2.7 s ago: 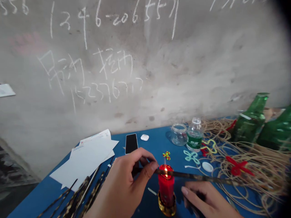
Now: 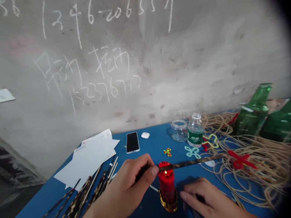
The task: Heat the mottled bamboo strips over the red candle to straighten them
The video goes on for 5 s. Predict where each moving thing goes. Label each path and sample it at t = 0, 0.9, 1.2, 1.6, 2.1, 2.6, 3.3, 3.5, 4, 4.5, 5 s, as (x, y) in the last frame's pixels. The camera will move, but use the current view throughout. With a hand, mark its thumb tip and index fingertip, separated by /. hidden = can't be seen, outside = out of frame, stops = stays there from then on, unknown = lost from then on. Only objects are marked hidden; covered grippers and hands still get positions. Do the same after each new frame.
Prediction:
mottled bamboo strip: (182, 164) (184, 163) (184, 163) (180, 160) (192, 170) (192, 167) (192, 168) (192, 165) (191, 162) (192, 168) (191, 165)
left hand: (157, 166)/(151, 181) (158, 168)/(154, 179) (157, 167)/(154, 179) (151, 165)/(150, 179) (157, 168)/(156, 178) (152, 165)/(151, 179) (154, 164)/(145, 179) (153, 163)/(147, 180) (155, 166)/(147, 181) (154, 167)/(148, 182) (157, 167)/(149, 182)

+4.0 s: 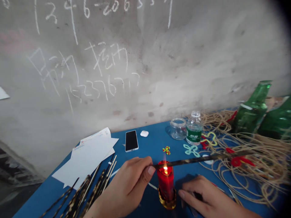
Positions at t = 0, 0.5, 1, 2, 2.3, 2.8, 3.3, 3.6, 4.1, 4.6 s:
mottled bamboo strip: (190, 161) (191, 167) (190, 164) (189, 163) (189, 163) (189, 163) (190, 165) (188, 166) (187, 166) (182, 169)
left hand: (154, 165)/(146, 180) (153, 166)/(146, 181) (156, 166)/(148, 181) (155, 165)/(151, 180) (155, 165)/(151, 181) (155, 166)/(151, 179) (150, 162)/(144, 177) (148, 160)/(142, 177) (143, 158)/(138, 173) (140, 155)/(139, 169)

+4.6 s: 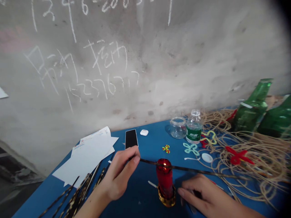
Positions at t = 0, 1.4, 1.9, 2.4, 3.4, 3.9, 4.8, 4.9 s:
mottled bamboo strip: (181, 168) (174, 168) (174, 169) (172, 167) (164, 163) (155, 160) (147, 158) (147, 157)
left hand: (140, 153)/(138, 167) (130, 148)/(128, 160) (130, 148)/(127, 160) (128, 147)/(125, 159) (123, 145)/(121, 156) (117, 143)/(115, 153) (114, 143)/(112, 151) (114, 142)/(112, 150)

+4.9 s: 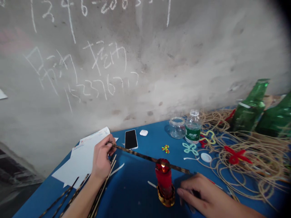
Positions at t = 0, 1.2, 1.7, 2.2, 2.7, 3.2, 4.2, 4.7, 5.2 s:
mottled bamboo strip: (145, 157) (130, 152) stops
left hand: (113, 143)/(111, 150) (103, 140)/(96, 150) (107, 141)/(99, 150) stops

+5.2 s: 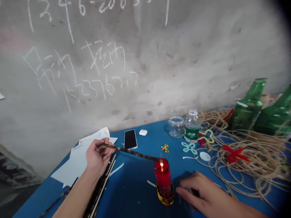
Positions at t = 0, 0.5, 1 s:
mottled bamboo strip: (128, 151) (138, 149) (136, 144)

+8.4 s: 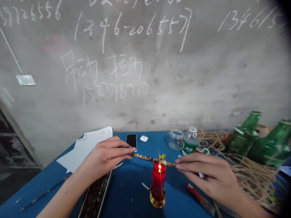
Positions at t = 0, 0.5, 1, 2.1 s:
left hand: (130, 155)/(138, 151) (130, 156)/(135, 153) (127, 160)/(130, 157) (129, 164)/(130, 160)

